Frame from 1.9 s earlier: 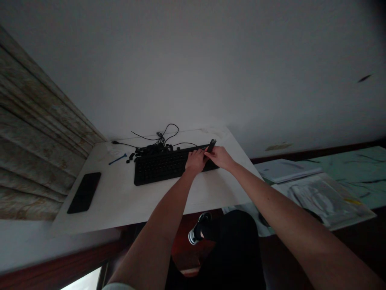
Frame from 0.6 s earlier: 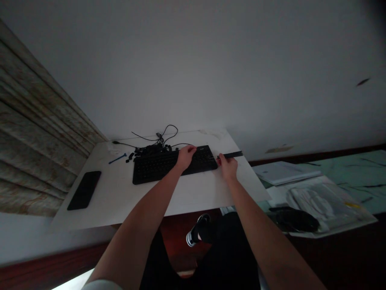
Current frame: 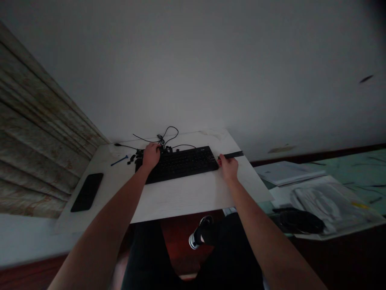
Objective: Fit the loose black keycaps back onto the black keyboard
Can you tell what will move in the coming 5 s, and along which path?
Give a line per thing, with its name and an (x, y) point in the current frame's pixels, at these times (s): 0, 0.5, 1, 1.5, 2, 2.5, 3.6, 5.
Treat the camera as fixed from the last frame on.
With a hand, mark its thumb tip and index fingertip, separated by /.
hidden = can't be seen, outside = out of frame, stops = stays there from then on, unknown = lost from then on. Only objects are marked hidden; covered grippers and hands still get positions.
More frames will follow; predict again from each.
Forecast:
flat black prying tool: (233, 156) (234, 156) (222, 147) (213, 145) (212, 147) (211, 150) (230, 157) (231, 156)
left hand: (158, 150)/(162, 148) (205, 159)/(207, 157) (209, 161)/(208, 155) (207, 160)/(206, 158) (208, 160)/(207, 157) (209, 159)/(207, 156) (198, 159)/(199, 159) (136, 179)/(139, 175)

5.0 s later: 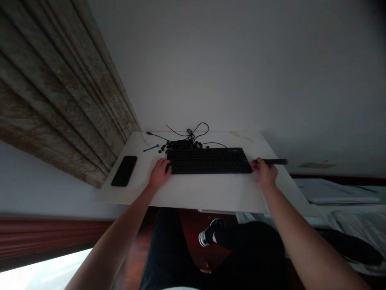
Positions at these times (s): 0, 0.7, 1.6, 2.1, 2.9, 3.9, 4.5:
flat black prying tool: (271, 162) (184, 151) (178, 153) (179, 153) (178, 151) (272, 161) (270, 160)
black keycap: hidden hidden hidden hidden hidden (162, 168) (165, 148)
left hand: (169, 167)/(172, 163) (171, 168)/(172, 162) (172, 167)/(174, 163) (173, 167)/(175, 164) (174, 167)/(174, 164) (159, 168)/(163, 163) (166, 151)/(167, 150)
right hand: (258, 157)/(258, 162) (176, 155)/(179, 158) (174, 158)/(173, 159) (173, 159)/(172, 159) (170, 155)/(169, 155) (263, 160)/(259, 164) (261, 160)/(258, 164)

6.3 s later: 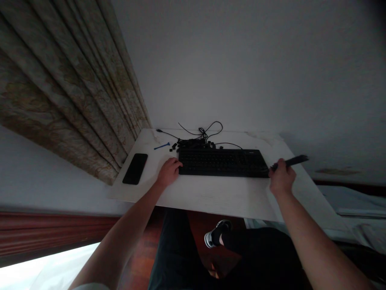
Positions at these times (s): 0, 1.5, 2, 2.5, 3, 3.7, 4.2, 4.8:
flat black prying tool: (292, 162) (193, 153) (194, 154) (195, 153) (195, 153) (193, 158) (192, 146) (240, 167)
left hand: (176, 169)/(183, 168) (189, 168)/(191, 164) (189, 167)/(191, 164) (187, 167)/(190, 164) (190, 167)/(192, 165) (190, 165)/(191, 161) (190, 166)/(191, 164) (181, 159)/(183, 157)
right hand: (280, 158)/(275, 166) (186, 159)/(192, 160) (187, 159)/(192, 160) (190, 158)/(192, 162) (189, 160)/(188, 160) (187, 162)/(187, 163) (185, 152)/(185, 153) (228, 161)/(226, 162)

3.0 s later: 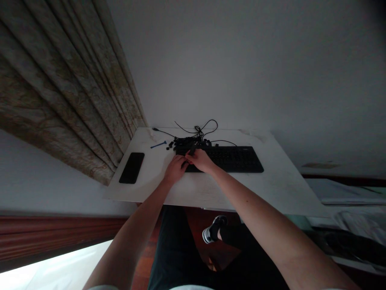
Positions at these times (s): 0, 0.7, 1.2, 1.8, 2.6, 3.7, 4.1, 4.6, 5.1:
flat black prying tool: (192, 151) (191, 155) (189, 143) (235, 162) (235, 160) (196, 150) (197, 152) (195, 154) (195, 156)
left hand: (187, 164)/(189, 162) (188, 163)/(188, 158) (188, 164)/(188, 161) (179, 157)/(180, 154) (188, 161)/(191, 157) (189, 165)/(191, 161) (190, 163)/(191, 160) stops
right hand: (186, 157)/(186, 158) (185, 159)/(185, 160) (183, 149)/(182, 150) (224, 157)/(222, 159) (225, 156)/(222, 158) (190, 155)/(193, 156) (191, 156)/(190, 158) (188, 159)/(189, 160) (188, 158)/(188, 161)

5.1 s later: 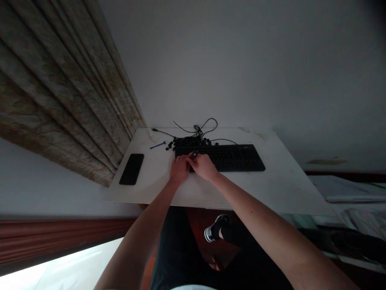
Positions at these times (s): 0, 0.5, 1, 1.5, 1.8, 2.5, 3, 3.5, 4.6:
flat black prying tool: (194, 155) (237, 151) (243, 160) (244, 160) (245, 159) (202, 149) (199, 149) (199, 153) (246, 159)
left hand: (188, 163)/(190, 158) (185, 160)/(188, 157) (184, 143)/(186, 141) (188, 160)/(194, 156) (190, 164)/(194, 158) (192, 165)/(193, 157) (192, 165)/(193, 162) (195, 163)/(194, 158) (190, 160)/(192, 159)
right hand: (186, 158)/(187, 161) (225, 148)/(224, 151) (234, 156)/(232, 157) (234, 156)/(232, 158) (234, 155)/(231, 158) (196, 152)/(198, 158) (193, 155)/(196, 156) (193, 158)/(193, 160) (235, 155)/(233, 158)

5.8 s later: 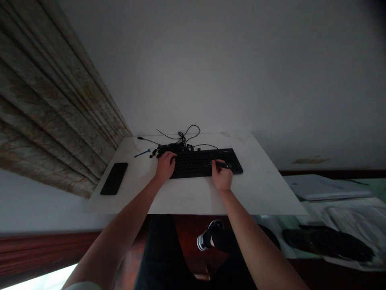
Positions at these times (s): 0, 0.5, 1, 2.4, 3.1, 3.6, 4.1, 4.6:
flat black prying tool: (223, 165) (226, 164) (190, 152) (182, 160) (181, 165) (180, 166) (183, 157) (220, 166)
left hand: (173, 159)/(177, 156) (174, 169)/(176, 166) (177, 171)/(177, 163) (179, 170)/(179, 165) (178, 171)/(181, 165) (178, 171)/(181, 166) (179, 169)/(180, 167) (168, 170)/(175, 163)
right hand: (214, 161)/(214, 162) (214, 161)/(215, 163) (182, 157)/(184, 162) (174, 166)/(176, 169) (175, 169)/(176, 172) (175, 169)/(175, 170) (177, 164)/(179, 167) (211, 162)/(212, 159)

